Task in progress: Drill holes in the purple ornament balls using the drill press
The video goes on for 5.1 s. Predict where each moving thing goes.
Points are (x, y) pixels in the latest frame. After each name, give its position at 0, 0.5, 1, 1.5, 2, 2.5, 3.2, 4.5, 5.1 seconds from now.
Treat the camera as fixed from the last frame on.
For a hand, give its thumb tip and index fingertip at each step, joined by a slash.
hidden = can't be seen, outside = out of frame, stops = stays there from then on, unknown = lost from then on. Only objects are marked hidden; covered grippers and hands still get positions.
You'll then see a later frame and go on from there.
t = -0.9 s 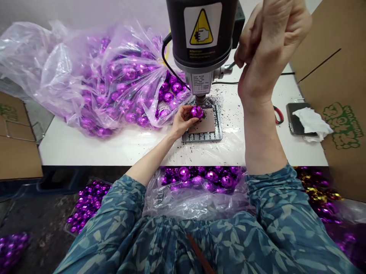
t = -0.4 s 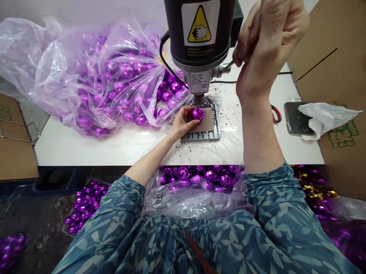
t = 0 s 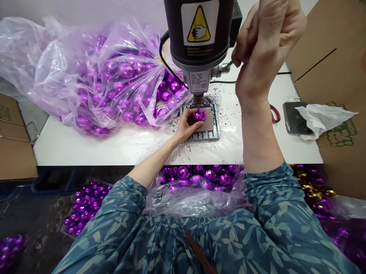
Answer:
purple faceted ornament ball: (200, 116) (199, 115) (199, 116) (196, 120) (203, 179) stops
purple faceted ornament ball: hidden hidden hidden hidden (159, 90) (167, 87) (183, 107) (198, 115) (199, 116)
drill press feed lever: (230, 65) (228, 70) (228, 74) (230, 63) (228, 62) (229, 61) (230, 63) (231, 65) (231, 66)
left hand: (203, 123)/(196, 112) (203, 123)/(196, 112) (203, 123)/(196, 112) (203, 127)/(194, 119) (168, 93)/(167, 91) (161, 79)/(167, 77) (179, 98)/(182, 97) (198, 123)/(194, 109) (201, 124)/(196, 112)
right hand: outside/(247, 24) (267, 52)/(261, 21) (254, 78)/(234, 106) outside/(247, 43) outside/(251, 32) outside/(247, 29) outside/(244, 26) outside/(245, 35) outside/(242, 44)

